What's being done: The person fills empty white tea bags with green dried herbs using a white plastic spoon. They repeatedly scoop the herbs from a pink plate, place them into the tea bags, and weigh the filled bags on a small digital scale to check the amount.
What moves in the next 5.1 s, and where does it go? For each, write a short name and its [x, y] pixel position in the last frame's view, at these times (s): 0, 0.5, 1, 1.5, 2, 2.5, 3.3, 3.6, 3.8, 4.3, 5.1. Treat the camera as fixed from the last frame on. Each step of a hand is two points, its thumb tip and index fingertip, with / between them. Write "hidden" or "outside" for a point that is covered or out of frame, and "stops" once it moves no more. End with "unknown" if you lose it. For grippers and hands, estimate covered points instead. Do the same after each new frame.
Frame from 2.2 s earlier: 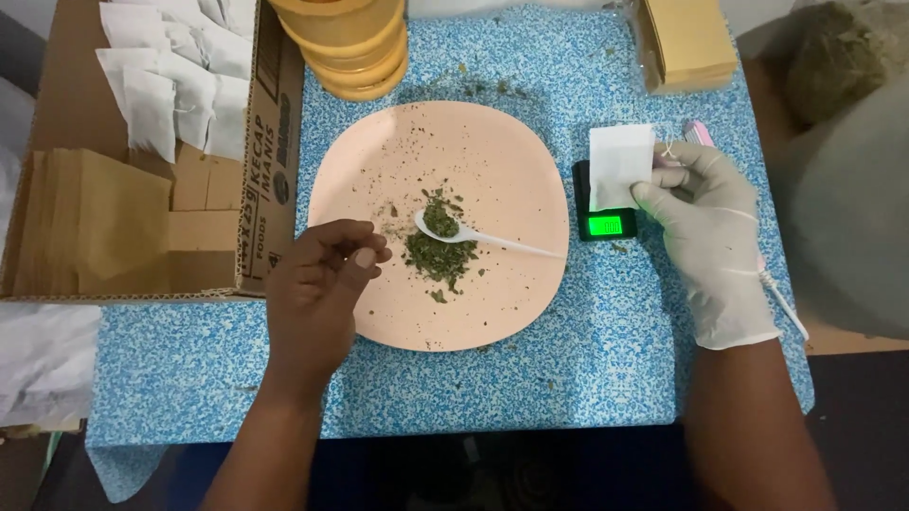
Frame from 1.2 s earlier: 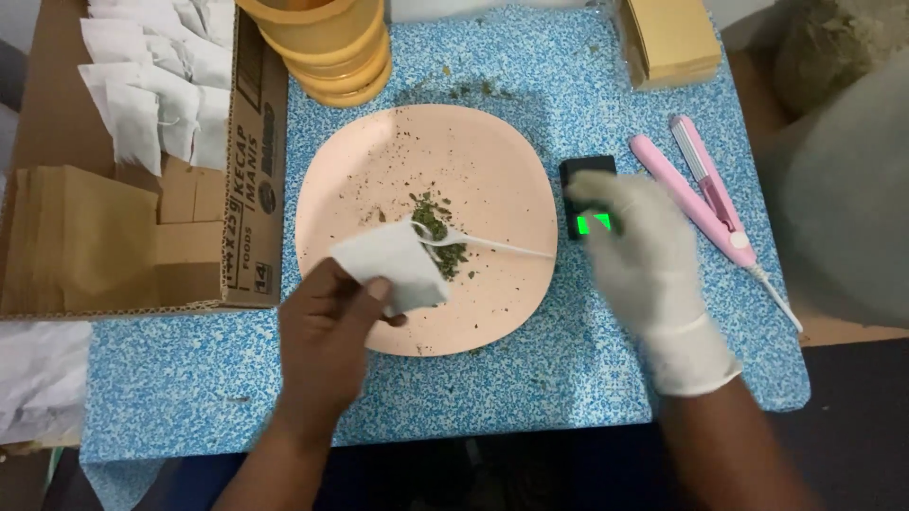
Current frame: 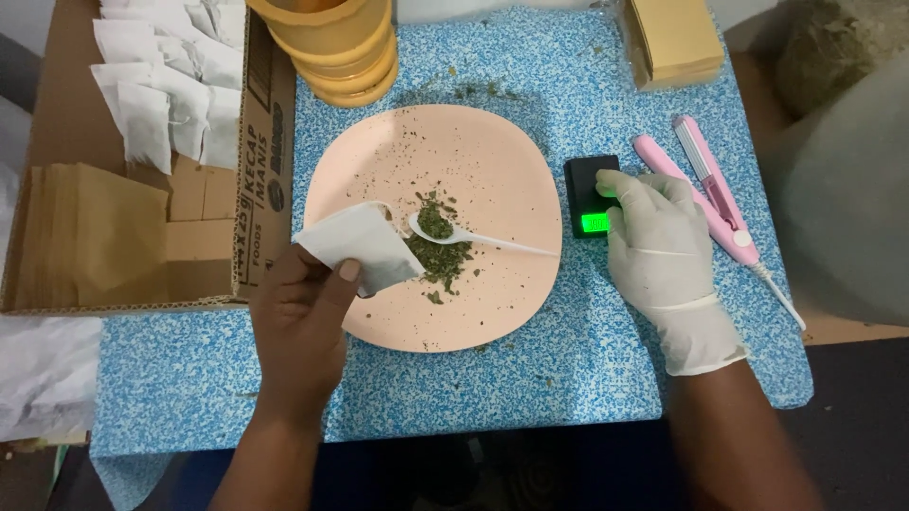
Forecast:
white tea bag: [361, 248] [353, 248] [355, 248] [353, 249] [357, 250] [359, 250] [383, 259] [451, 285] [467, 291] [654, 182] [637, 183]
small black digital scale: [594, 197] [597, 196] [597, 196] [597, 197] [596, 198] [593, 200] [631, 215] stops
pink mini heat sealer: [704, 196] [702, 175] [714, 166] [716, 150] stops
left hand: [351, 263]/[355, 237] [343, 265]/[337, 230] [349, 264]/[343, 230] [345, 265]/[337, 226] [350, 266]/[346, 234] [353, 267]/[346, 230] [382, 277]/[381, 250] [446, 301]/[450, 288] [457, 306]/[458, 287] [384, 280]/[379, 256] [378, 283]/[373, 255]
right hand: [623, 216]/[603, 179] [677, 171]/[699, 162] [709, 188]/[738, 149] [646, 221]/[628, 187] [599, 233]/[602, 180] [571, 243]/[574, 157] [603, 262]/[615, 163] [508, 317]/[506, 252] [507, 318]/[510, 256] [660, 211]/[702, 151] [651, 198]/[689, 151]

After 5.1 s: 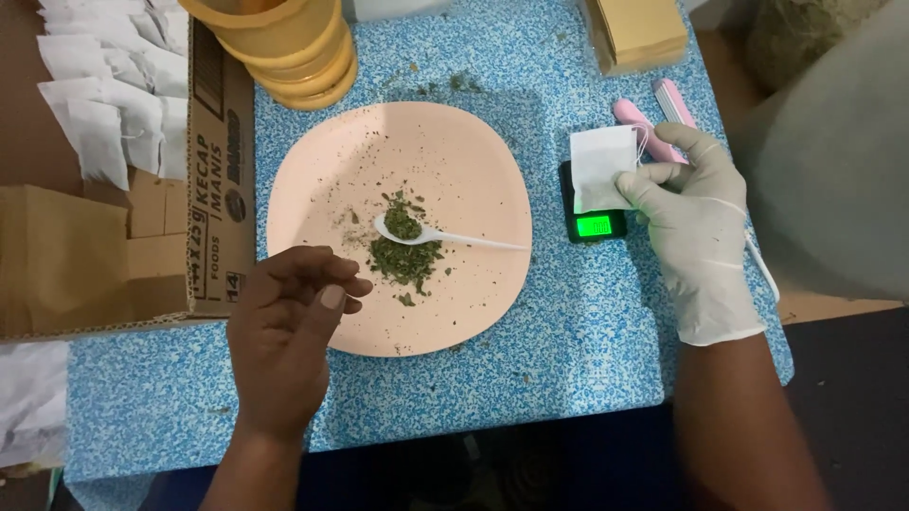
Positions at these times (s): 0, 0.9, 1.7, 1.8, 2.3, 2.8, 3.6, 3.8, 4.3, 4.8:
white tea bag: [604, 169] [597, 176] [597, 176] [597, 176] [597, 176] [597, 176] [597, 176] [597, 176] [583, 181] [370, 259]
left hand: [335, 287]/[329, 259] [336, 288]/[330, 260] [338, 289]/[332, 261] [340, 289]/[334, 261] [339, 289]/[334, 261] [339, 288]/[334, 263] [338, 289]/[334, 262] [339, 288]/[333, 260] [345, 283]/[346, 261] [373, 288]/[368, 245]
right hand: [618, 184]/[652, 133] [649, 171]/[648, 152] [667, 157]/[666, 138] [667, 156]/[665, 139] [665, 156]/[663, 138] [657, 164]/[656, 141] [624, 171]/[636, 149] [629, 177]/[636, 150] [618, 186]/[626, 143] [412, 278]/[410, 230]

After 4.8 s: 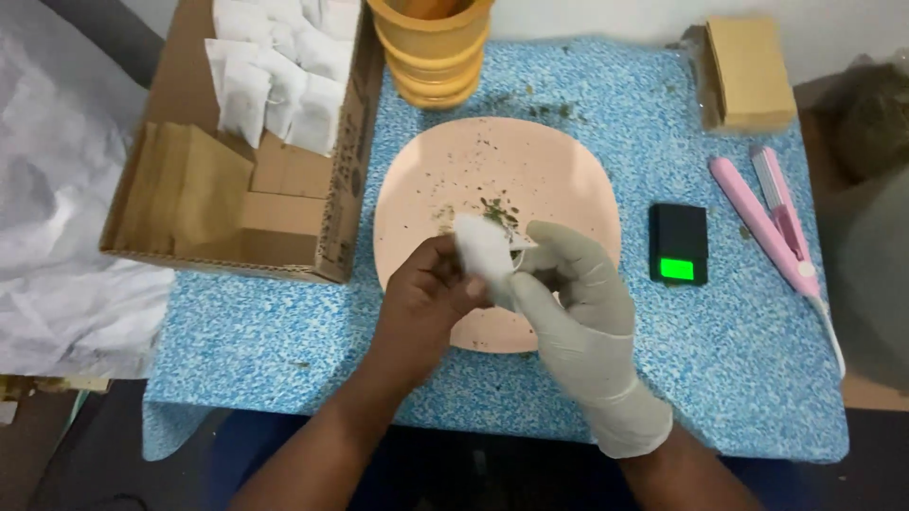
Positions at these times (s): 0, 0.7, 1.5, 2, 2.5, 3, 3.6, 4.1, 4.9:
white tea bag: [486, 255] [442, 239] [474, 247] [473, 241] [495, 250] stops
white plastic spoon: [523, 243] [531, 244] [552, 239] [550, 240] [550, 256] stops
left hand: [484, 282]/[479, 243] [419, 237]/[429, 248] [442, 257]/[443, 254] [456, 273]/[442, 209] [466, 276]/[461, 236] [468, 275]/[462, 235] [463, 275]/[460, 233] [462, 274]/[459, 233] [455, 269]/[453, 228]
right hand: [521, 280]/[534, 236] [553, 252]/[562, 248] [575, 245]/[580, 235] [577, 239]/[582, 242] [570, 257]/[570, 250] [574, 264]/[574, 251] [575, 274]/[568, 260] [577, 275]/[568, 262] [588, 276]/[577, 257]

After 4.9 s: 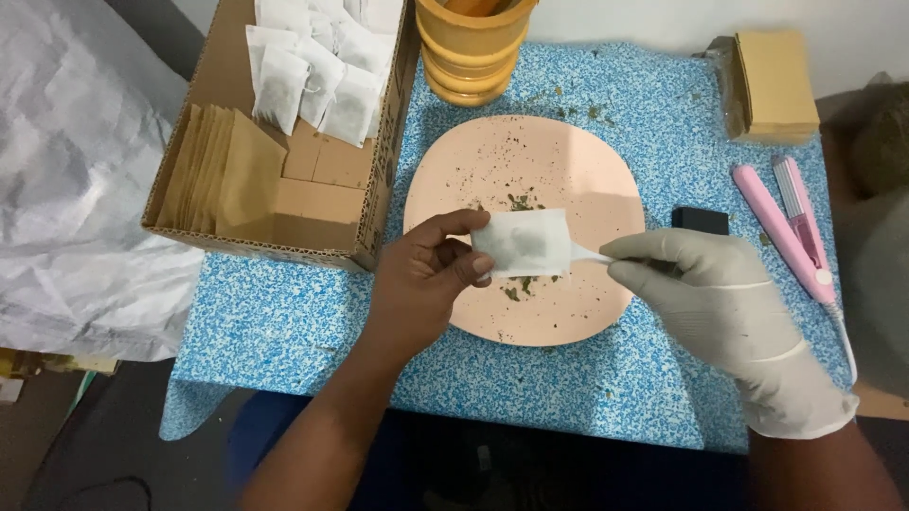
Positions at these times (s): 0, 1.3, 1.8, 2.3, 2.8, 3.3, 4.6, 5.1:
white tea bag: [521, 243] [524, 253] [511, 233] [460, 219] [489, 238] [497, 242] [521, 248] [488, 246]
white plastic spoon: [582, 254] [580, 263] [601, 240] [583, 239] [554, 240] stops
left hand: [487, 260]/[484, 221] [492, 266]/[488, 226] [477, 251]/[470, 213] [478, 246]/[469, 209] [496, 248]/[493, 229] [531, 281]/[518, 235] [505, 270]/[502, 243] [483, 255]/[483, 245]
right hand: [614, 272]/[604, 254] [601, 277]/[593, 260] [634, 258]/[624, 239] [601, 252]/[604, 242] [528, 269]/[539, 234] [542, 264]/[541, 239] [540, 268]/[561, 218] [762, 236]/[732, 220]

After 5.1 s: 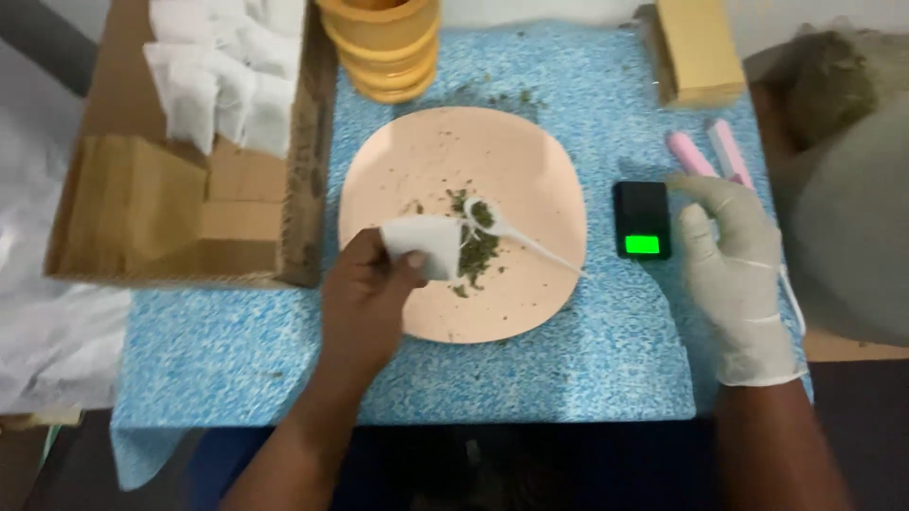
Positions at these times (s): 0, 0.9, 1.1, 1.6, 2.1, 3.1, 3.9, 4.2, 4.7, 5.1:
white tea bag: [423, 247] [406, 243] [407, 244] [404, 246] [405, 244] [407, 248] [408, 249] [410, 249] [507, 284] [524, 286]
left hand: [418, 258]/[418, 247] [392, 245]/[403, 242] [394, 245]/[403, 239] [393, 248]/[398, 235] [400, 249]/[402, 241] [396, 250]/[405, 239] [404, 251]/[404, 246] [405, 253]/[407, 245] [504, 294]/[503, 265] [521, 304]/[514, 267]
right hand: [682, 208]/[659, 193] [685, 219]/[648, 206] [686, 219]/[648, 207] [686, 218]/[648, 207] [753, 224]/[686, 232] [703, 219]/[669, 236] [793, 228]/[712, 206] [791, 228]/[714, 203] [567, 307]/[571, 264] [567, 303]/[578, 277]

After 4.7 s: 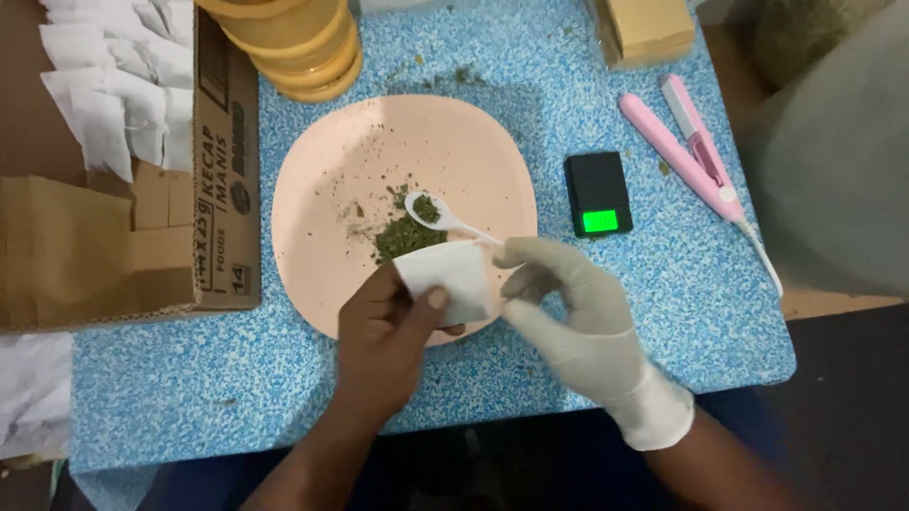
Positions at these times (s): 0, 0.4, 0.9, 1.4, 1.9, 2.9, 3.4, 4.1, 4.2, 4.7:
white tea bag: [446, 282] [463, 284] [469, 289] [470, 291] [479, 295] [484, 296] [494, 301] [615, 181] [611, 166] [603, 169]
left hand: [441, 295]/[442, 263] [461, 303]/[455, 263] [465, 303]/[462, 271] [481, 310]/[484, 280] [476, 308]/[481, 273] [483, 309]/[491, 280] [490, 320]/[499, 293] [427, 291]/[432, 259] [411, 286]/[414, 253] [389, 278]/[390, 245]
right hand: [509, 301]/[506, 255] [511, 296]/[516, 268] [527, 269]/[540, 221] [498, 300]/[494, 289] [467, 443]/[449, 422] [523, 286]/[516, 274] [515, 287]/[534, 231] [638, 157]/[658, 106] [627, 146]/[646, 94] [621, 138]/[627, 99]

